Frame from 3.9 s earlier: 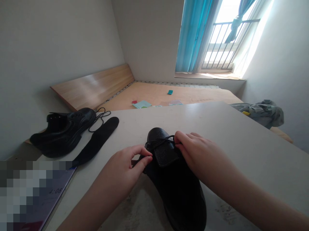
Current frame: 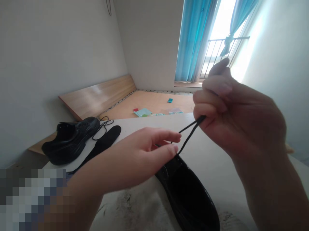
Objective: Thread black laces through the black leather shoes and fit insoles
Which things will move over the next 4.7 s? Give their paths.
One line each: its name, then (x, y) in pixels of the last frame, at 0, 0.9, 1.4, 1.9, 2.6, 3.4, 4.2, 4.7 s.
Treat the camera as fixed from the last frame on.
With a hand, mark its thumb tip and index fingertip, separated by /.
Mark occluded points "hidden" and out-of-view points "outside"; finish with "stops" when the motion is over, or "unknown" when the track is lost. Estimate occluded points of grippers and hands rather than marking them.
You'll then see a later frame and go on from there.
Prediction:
black leather shoe: (186, 191) (183, 185) stops
black shoelace: (188, 136) (174, 145) (166, 153) stops
left hand: (177, 146)/(183, 143) (160, 125)/(160, 142) (121, 151)/(123, 161) (129, 166)/(132, 179) (153, 162)/(151, 175) (154, 171)/(154, 178) (159, 168)/(158, 171) (158, 168)/(165, 162)
right hand: (213, 75)/(199, 59) (179, 113)/(175, 116) (203, 133)/(198, 135) (205, 137)/(204, 138) (184, 147)/(181, 150) (183, 152)/(181, 155) (183, 156)/(174, 153) (182, 155)/(175, 156)

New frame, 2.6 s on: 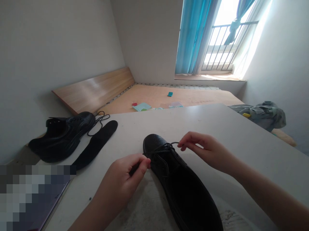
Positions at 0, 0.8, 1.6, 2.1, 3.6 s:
black leather shoe: (182, 183) (182, 183) (182, 184) (182, 185) (175, 191)
left hand: (150, 160)/(147, 174) (151, 169)/(151, 177) (156, 166)/(155, 170) (155, 167)/(163, 160) (151, 152)/(154, 155)
right hand: (184, 144)/(181, 147) (184, 149)/(181, 152) (183, 153)/(173, 150) (182, 152)/(174, 153) (180, 151)/(177, 157)

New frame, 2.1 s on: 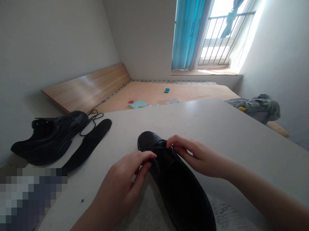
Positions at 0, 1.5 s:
black leather shoe: (176, 182) (168, 189)
left hand: (147, 165)/(156, 157) (141, 151)/(145, 154)

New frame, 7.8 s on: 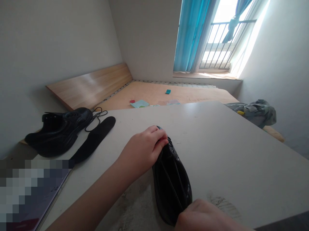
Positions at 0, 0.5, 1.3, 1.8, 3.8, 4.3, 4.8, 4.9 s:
black leather shoe: (171, 176) (173, 179) (169, 178) (169, 179) (162, 171) (166, 173) stops
left hand: (166, 141)/(165, 145) (158, 172)/(168, 174) (147, 154)/(152, 143) (165, 149)/(164, 144) (167, 125)/(154, 140) (171, 130)/(160, 143) (168, 126)/(157, 141) (166, 121)/(158, 140)

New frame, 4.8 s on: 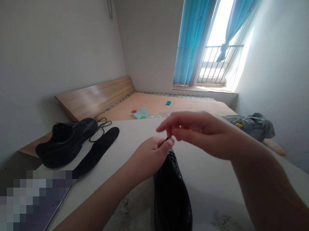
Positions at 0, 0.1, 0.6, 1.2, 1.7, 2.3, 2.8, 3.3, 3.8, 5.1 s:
black shoelace: (169, 139) (171, 135) (165, 143) (163, 138) (160, 138) (165, 137) (168, 158) (169, 157) (169, 157) (169, 152)
left hand: (174, 140)/(164, 154) (172, 135)/(164, 153) (164, 132)/(171, 148) (163, 132)/(166, 141) (169, 139)/(173, 138) (167, 139)/(172, 129) (147, 153)/(141, 164) (160, 161)/(160, 160) (160, 159)/(153, 170) (172, 150)/(170, 152)
right hand: (173, 134)/(158, 136) (170, 125)/(161, 125) (168, 134)/(163, 133) (168, 130)/(174, 136) (164, 147)/(171, 151) (169, 136)/(168, 144) (185, 146)/(187, 152) (177, 162)/(176, 158) (181, 161)/(189, 165) (171, 152)/(167, 151)

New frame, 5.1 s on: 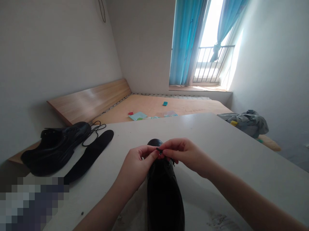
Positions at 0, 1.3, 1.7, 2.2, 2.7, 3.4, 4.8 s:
left hand: (163, 151)/(163, 153) (160, 151)/(162, 156) (160, 153)/(161, 150) (156, 157)/(160, 152) (155, 158)/(158, 158) (150, 160)/(147, 163) (154, 161)/(148, 170)
right hand: (162, 152)/(158, 152) (164, 152)/(163, 156) (158, 164)/(161, 168) (161, 158)/(164, 161) (162, 157)/(160, 157) (165, 149)/(170, 155) (166, 149)/(166, 155)

